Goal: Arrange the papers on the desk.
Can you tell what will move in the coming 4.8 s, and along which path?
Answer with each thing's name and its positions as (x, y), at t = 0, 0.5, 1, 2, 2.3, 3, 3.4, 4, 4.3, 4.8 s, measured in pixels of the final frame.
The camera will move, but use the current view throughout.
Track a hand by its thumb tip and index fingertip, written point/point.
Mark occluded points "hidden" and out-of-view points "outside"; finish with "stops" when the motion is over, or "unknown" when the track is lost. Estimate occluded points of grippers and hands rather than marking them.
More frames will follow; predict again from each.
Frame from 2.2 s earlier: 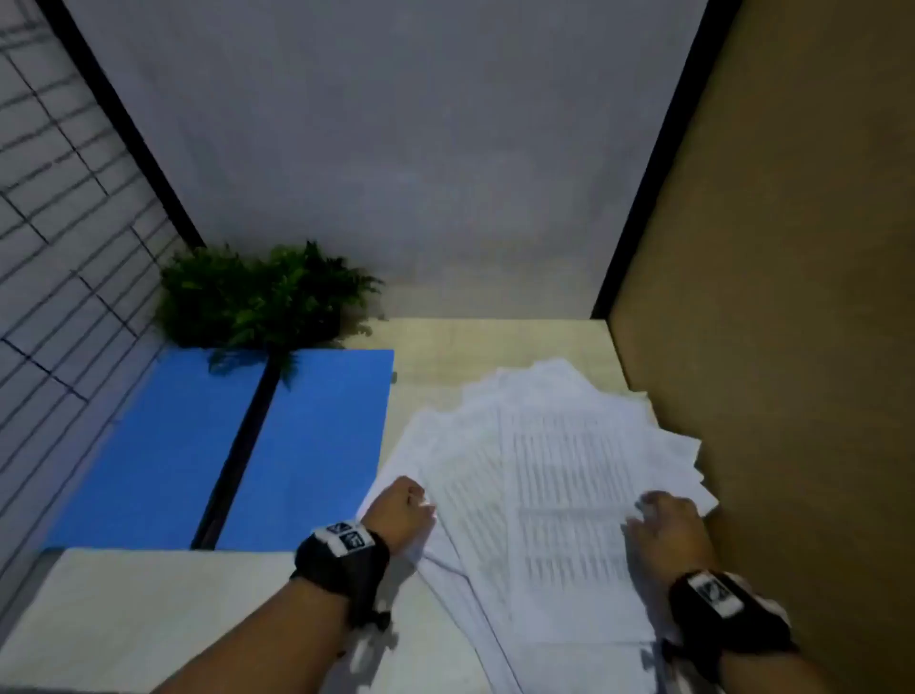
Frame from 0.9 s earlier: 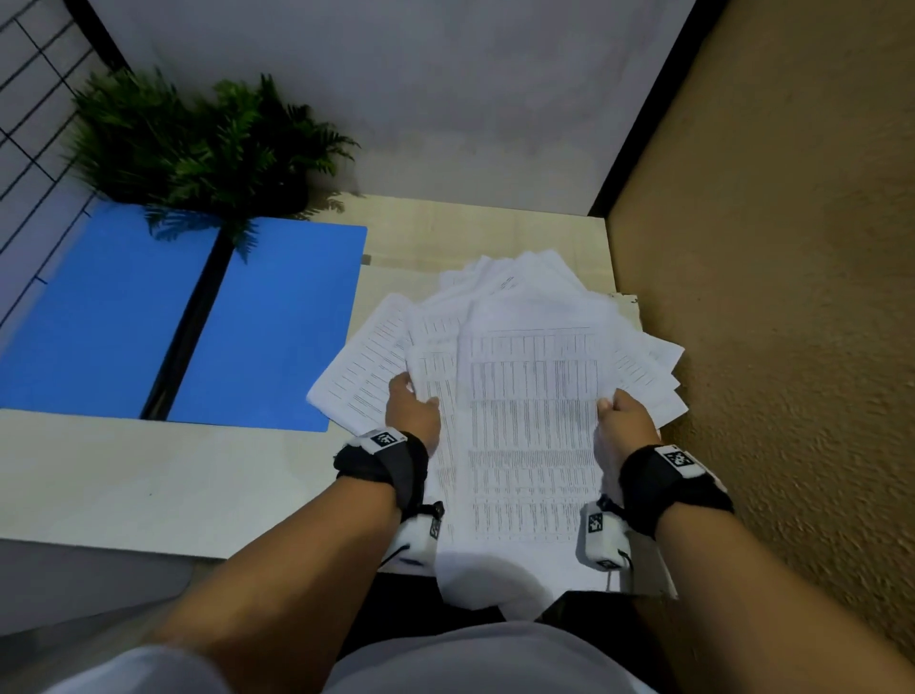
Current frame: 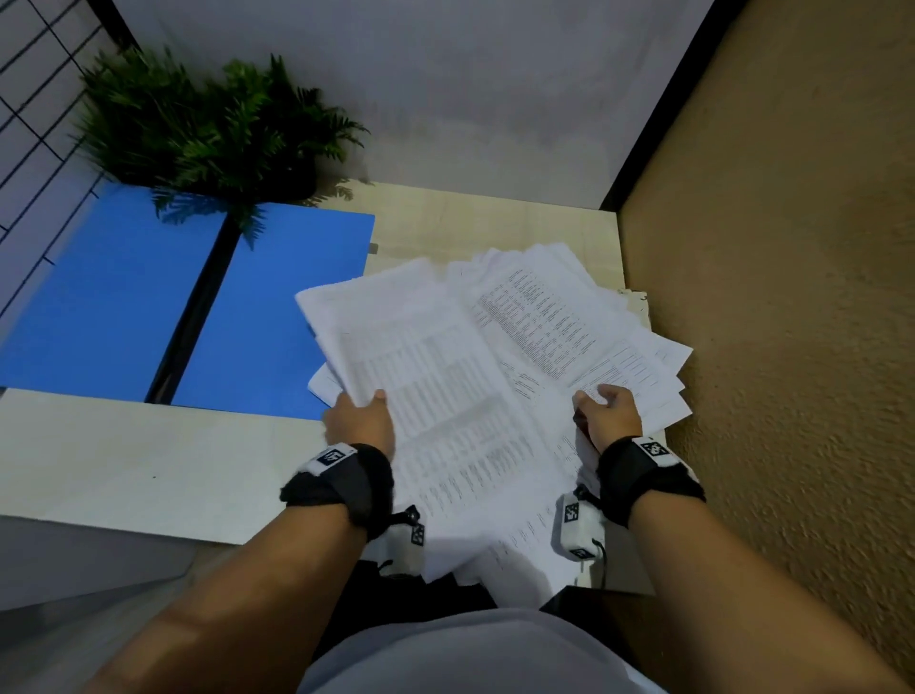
stack of printed white papers: (465, 415) (468, 414) (484, 428) (479, 424) (476, 428) (480, 430) (472, 422) (502, 405) (501, 386) (506, 386)
left hand: (378, 389)/(365, 398) (383, 398)/(358, 382) (441, 405)/(406, 395) (403, 414)/(400, 406) (404, 417)/(399, 409) (407, 382)/(401, 400) (399, 431)/(391, 412) (436, 384)/(433, 375) (431, 360)/(423, 341) (430, 372)/(426, 358)
right hand: (579, 394)/(594, 390) (544, 427)/(562, 434) (525, 414)/(548, 394) (589, 397)/(650, 406) (603, 383)/(625, 376) (549, 403)/(541, 390) (578, 390)/(619, 379) (587, 421)/(580, 419) (611, 408)/(632, 402) (645, 428)/(633, 407)

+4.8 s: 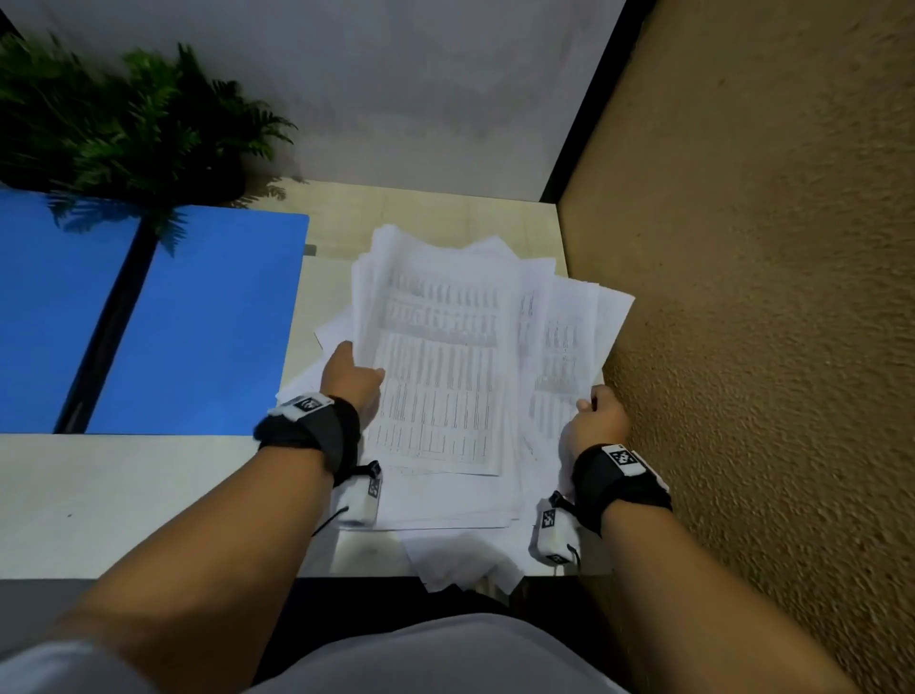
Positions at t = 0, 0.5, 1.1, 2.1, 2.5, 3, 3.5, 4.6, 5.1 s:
stack of printed white papers: (455, 384) (439, 411) (454, 394) (477, 414) (481, 414) (482, 421) (483, 418) (470, 437) (447, 389)
left hand: (375, 375)/(371, 361) (354, 416)/(338, 420) (352, 385)/(350, 375) (395, 395)/(364, 379) (364, 387)/(361, 395) (376, 395)/(375, 386) (356, 414)/(342, 423) (382, 430)/(384, 441) (407, 403)/(390, 383)
right hand: (592, 414)/(580, 395) (553, 409)/(555, 404) (551, 420)/(549, 410) (533, 401)/(540, 397) (542, 426)/(539, 406) (535, 424)/(542, 411) (549, 428)/(547, 414) (511, 413)/(518, 413) (488, 395)/(487, 372)

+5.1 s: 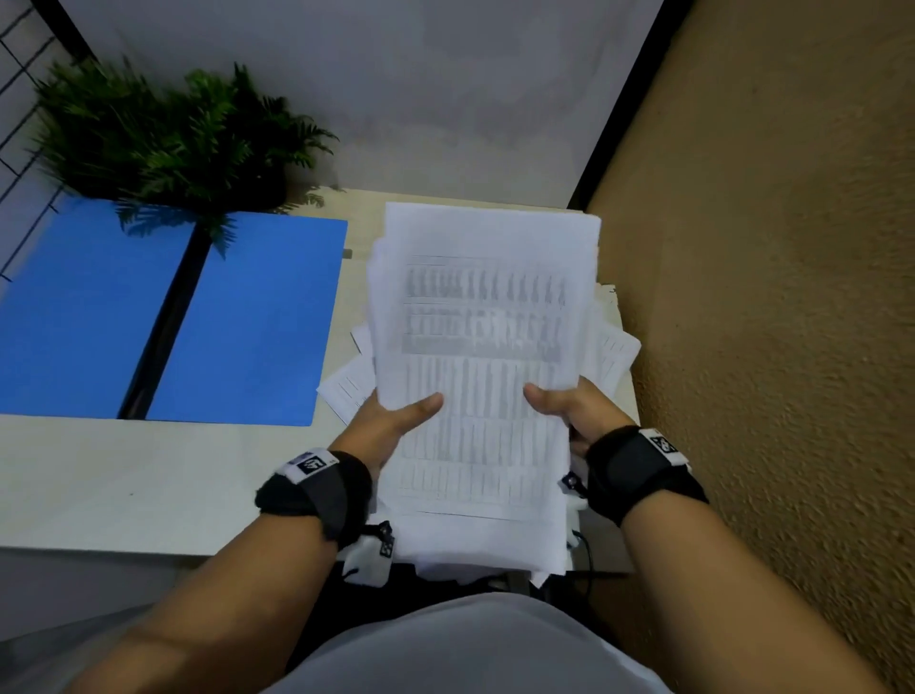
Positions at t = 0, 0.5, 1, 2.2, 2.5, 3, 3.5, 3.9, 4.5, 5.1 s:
stack of printed white papers: (480, 384) (447, 415) (452, 419) (499, 403) (491, 418) (480, 411) (476, 415) (471, 429) (467, 417) (458, 430)
left hand: (444, 396)/(426, 378) (384, 445)/(368, 418) (383, 442)/(370, 422) (359, 412)/(358, 369) (373, 376)/(368, 363) (376, 397)/(379, 398) (379, 401)/(376, 400) (389, 396)/(386, 413) (384, 391)/(381, 394) (407, 381)/(361, 388)
right hand: (520, 390)/(518, 369) (542, 376)/(565, 373) (580, 350)/(580, 335) (658, 347)/(654, 329) (589, 356)/(583, 344) (583, 361)/(586, 347) (597, 383)/(607, 373) (526, 400)/(532, 400) (522, 389)/(541, 385) (524, 406)/(515, 419)

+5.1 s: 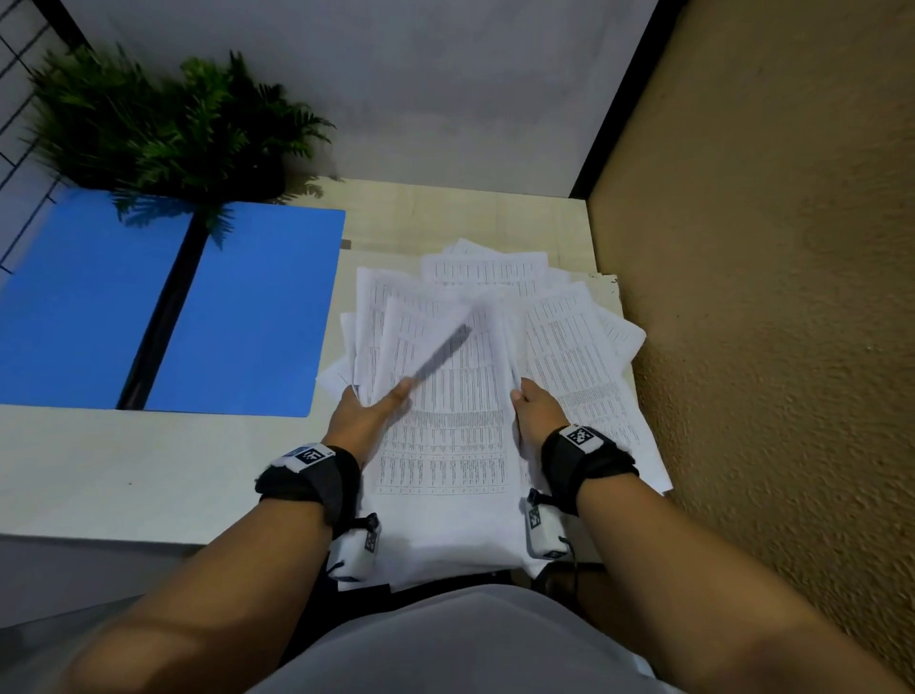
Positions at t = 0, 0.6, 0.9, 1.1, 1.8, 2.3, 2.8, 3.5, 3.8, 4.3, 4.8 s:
stack of printed white papers: (455, 422) (448, 417) (447, 421) (449, 422) (468, 423) (464, 428) (463, 412) (452, 422) (442, 424) (434, 425) (435, 436)
left hand: (403, 372)/(358, 380) (390, 377)/(366, 394) (368, 435)/(352, 426) (370, 439)/(353, 425) (373, 440)/(361, 426) (388, 426)/(369, 410) (389, 416)/(357, 405) (378, 388)/(343, 402) (396, 429)/(377, 417) (372, 434)/(361, 413) (386, 438)/(377, 410)
right hand: (522, 398)/(513, 411) (518, 407)/(501, 400) (583, 373)/(614, 367) (588, 378)/(606, 379) (649, 356)/(647, 364) (645, 300)/(648, 273) (514, 375)/(525, 373) (510, 384)/(516, 365) (523, 366)/(537, 357) (540, 357)/(538, 358) (704, 271)/(705, 259)

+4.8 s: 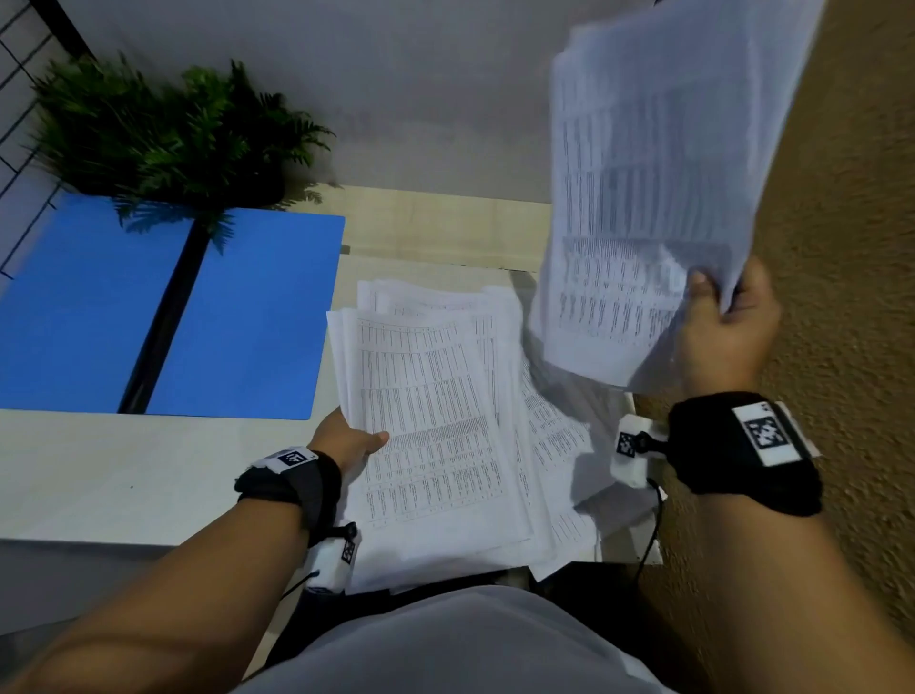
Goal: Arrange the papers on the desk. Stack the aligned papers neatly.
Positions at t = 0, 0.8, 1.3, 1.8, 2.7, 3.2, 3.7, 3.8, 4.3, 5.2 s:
stack of printed white papers: (436, 436) (441, 428) (459, 421) (468, 420) (459, 405) (453, 416) (511, 258) (525, 218) (501, 292) (510, 306)
left hand: (387, 440)/(377, 412) (397, 412)/(375, 404) (383, 423)/(372, 407) (389, 438)/(376, 411) (391, 375)/(359, 395) (427, 402)/(386, 398) (450, 333)/(440, 298) (460, 302)/(435, 258) (451, 322)/(433, 266) (469, 290)/(444, 204)
right hand: (697, 273)/(698, 262) (510, 403)/(506, 409) (576, 397)/(596, 394) (590, 417)/(613, 403) (543, 390)/(544, 379) (525, 407)/(533, 401) (554, 348)/(561, 323) (566, 303)/(579, 295) (540, 324)/(565, 283) (573, 322)/(653, 229)

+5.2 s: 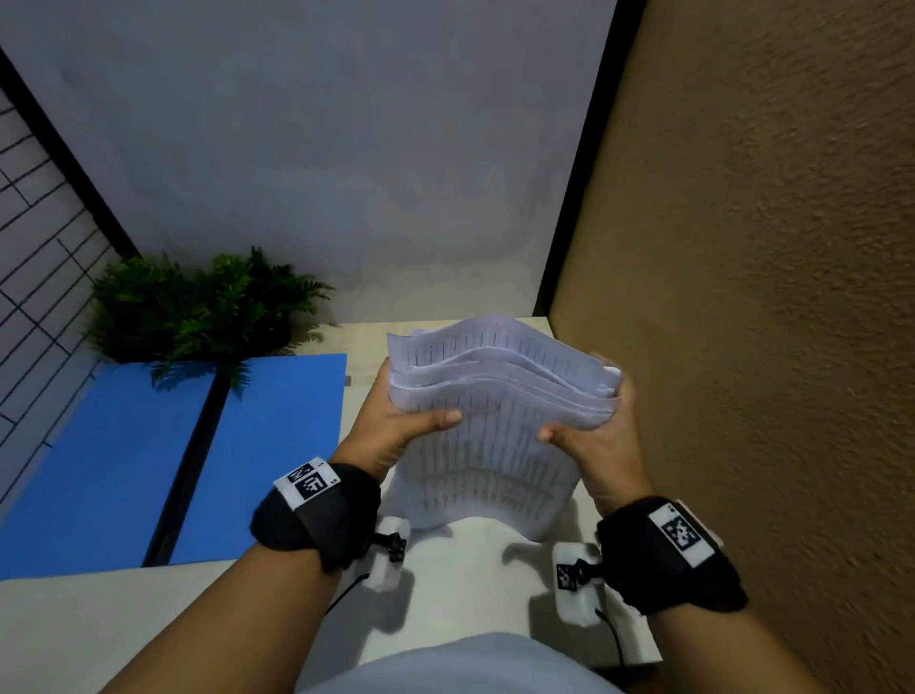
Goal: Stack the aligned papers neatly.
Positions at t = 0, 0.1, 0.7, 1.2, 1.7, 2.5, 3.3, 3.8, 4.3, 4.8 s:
stack of printed white papers: (493, 426) (498, 424) (494, 444) (488, 440) (495, 437) (482, 424) (485, 425) (478, 407) (484, 403) (486, 414)
left hand: (460, 418)/(433, 352) (455, 396)/(425, 342) (427, 356)/(414, 349) (452, 397)/(407, 352) (467, 435)/(418, 376) (453, 415)/(408, 366) (466, 413)/(402, 345) (467, 406)/(387, 329) (455, 397)/(432, 361) (448, 387)/(431, 369)
right hand: (541, 436)/(589, 355) (550, 416)/(616, 339) (560, 399)/(563, 376) (544, 415)/(560, 372) (554, 402)/(588, 360) (529, 405)/(597, 346) (536, 364)/(546, 353) (516, 379)/(539, 351) (503, 414)/(526, 367) (519, 392)/(524, 377)

